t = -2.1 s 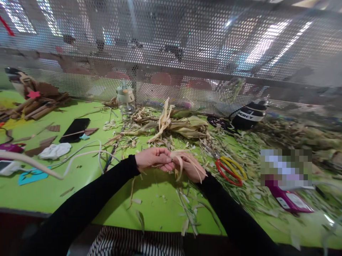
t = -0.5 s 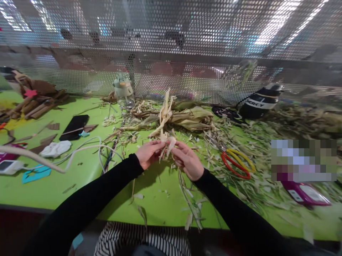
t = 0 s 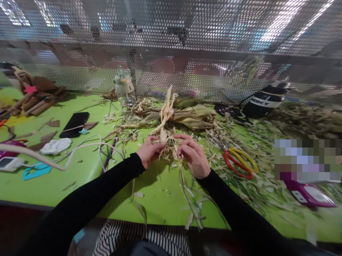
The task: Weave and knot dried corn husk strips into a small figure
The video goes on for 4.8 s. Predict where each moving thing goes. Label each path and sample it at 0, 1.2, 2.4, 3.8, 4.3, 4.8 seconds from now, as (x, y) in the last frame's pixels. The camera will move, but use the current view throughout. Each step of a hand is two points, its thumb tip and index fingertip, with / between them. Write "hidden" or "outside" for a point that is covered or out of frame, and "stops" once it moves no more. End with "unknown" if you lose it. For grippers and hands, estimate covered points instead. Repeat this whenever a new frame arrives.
knotted corn husk strip: (170, 142) (171, 146) (175, 153) (173, 151) (170, 146) (170, 146)
left hand: (167, 143)/(160, 141) (172, 147)/(173, 148) (176, 152)/(172, 149) (177, 148)/(169, 144) (172, 144)/(168, 142) (176, 146)/(167, 139)
right hand: (181, 144)/(181, 150) (171, 150)/(170, 150) (177, 155)/(179, 157) (175, 154)/(172, 156) (173, 154)/(168, 153) (175, 149)/(174, 147)

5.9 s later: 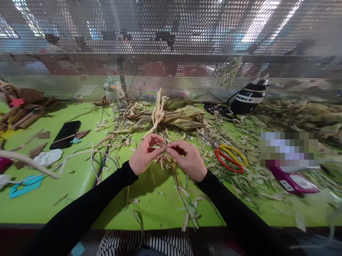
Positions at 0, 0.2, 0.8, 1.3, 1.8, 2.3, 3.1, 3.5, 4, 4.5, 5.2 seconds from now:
left hand: (166, 147)/(161, 141) (164, 150)/(164, 145) (163, 149)/(163, 140) (164, 150)/(162, 140) (168, 152)/(165, 144) (167, 152)/(164, 142) (163, 147)/(161, 143) (162, 144)/(159, 145) (162, 143)/(159, 143) (170, 155)/(164, 152) (168, 151)/(163, 152)

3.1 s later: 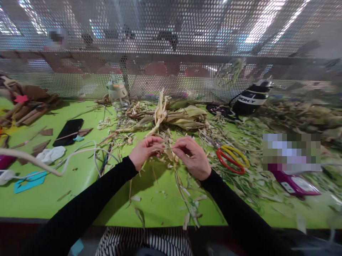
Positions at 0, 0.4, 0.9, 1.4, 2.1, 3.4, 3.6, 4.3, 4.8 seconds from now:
left hand: (166, 146)/(163, 142) (165, 143)/(162, 145) (165, 143)/(162, 142) (173, 154)/(166, 152) (171, 150)/(165, 151) (168, 154)/(165, 146) (164, 154)/(167, 150) (165, 152)/(164, 152) (166, 151)/(164, 152)
right hand: (173, 149)/(173, 150) (172, 148)/(173, 149) (170, 149)/(171, 153) (169, 148)/(168, 151) (169, 151)/(168, 151) (167, 153)/(169, 154) stops

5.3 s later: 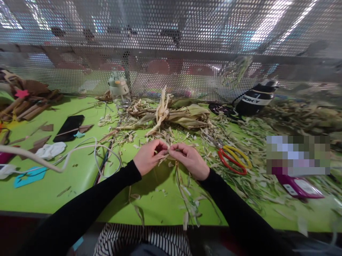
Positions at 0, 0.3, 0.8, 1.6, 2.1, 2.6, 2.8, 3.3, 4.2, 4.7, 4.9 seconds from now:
knotted corn husk strip: (168, 149) (170, 148) (169, 145) (168, 146) (169, 147) (167, 143) (165, 144) (171, 150) (177, 155) (176, 155) (183, 156)
left hand: (168, 151)/(166, 151) (168, 146)/(165, 149) (169, 153)/(168, 149) (169, 149)/(166, 147) (169, 149)/(168, 149) (163, 142)/(161, 145) (158, 141)/(158, 142) (169, 158)/(167, 164) (174, 147)/(175, 159) (172, 146)/(177, 156) (180, 158)/(181, 159)
right hand: (170, 151)/(170, 154) (172, 147)/(172, 148) (172, 148)/(172, 149) (170, 150)/(169, 150) (170, 149)/(170, 150) (171, 148)/(172, 151) (169, 153)/(169, 157) (181, 146)/(182, 155) (188, 148)/(188, 160) (180, 177)/(180, 178) (182, 182)/(183, 181)

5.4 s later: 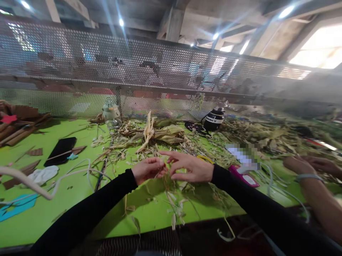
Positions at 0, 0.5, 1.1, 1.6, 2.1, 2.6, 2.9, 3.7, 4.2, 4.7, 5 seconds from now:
knotted corn husk strip: (164, 167) (150, 141) (153, 142) (145, 131) (144, 131) (144, 133) (143, 132) (144, 136) stops
red and yellow scissors: (204, 158) (201, 165) (206, 161) (204, 156) (216, 157) (172, 170) (168, 168) (164, 167) stops
left hand: (165, 163)/(163, 165) (156, 149)/(153, 149) (158, 149)/(155, 150) (149, 138)/(146, 138) (149, 138)/(146, 139) (150, 138)/(148, 138) (149, 137)/(145, 138) (150, 139)/(147, 141) (150, 139)/(147, 141) (153, 142)/(150, 144) (151, 140)/(148, 142)
right hand: (173, 177)/(172, 178) (201, 165)/(202, 163) (207, 163)/(209, 160) (202, 156)/(200, 151) (208, 159)/(210, 151) (169, 171)/(168, 174) (166, 169)/(165, 175) (161, 167)/(162, 177) (165, 168)/(161, 175) (163, 169)/(161, 174) (165, 172)/(160, 175)

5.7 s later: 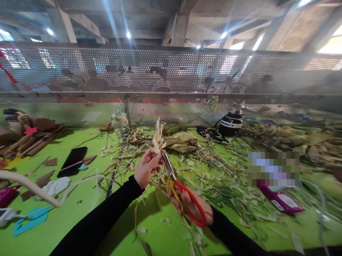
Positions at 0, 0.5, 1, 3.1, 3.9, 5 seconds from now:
knotted corn husk strip: (157, 148) (157, 151) (158, 151) (166, 161) (168, 165) (165, 161)
red and yellow scissors: (177, 186) (178, 186) (179, 187) (193, 197) hidden (217, 171)
left hand: (161, 155)/(157, 156) (162, 155)/(158, 157) (164, 156)/(160, 158) (173, 170)/(165, 167) (175, 173)/(166, 172) (169, 162)/(165, 155)
right hand: (183, 191)/(171, 194) (177, 194)/(172, 194) (177, 194)/(173, 194) (204, 215)/(191, 209) unknown

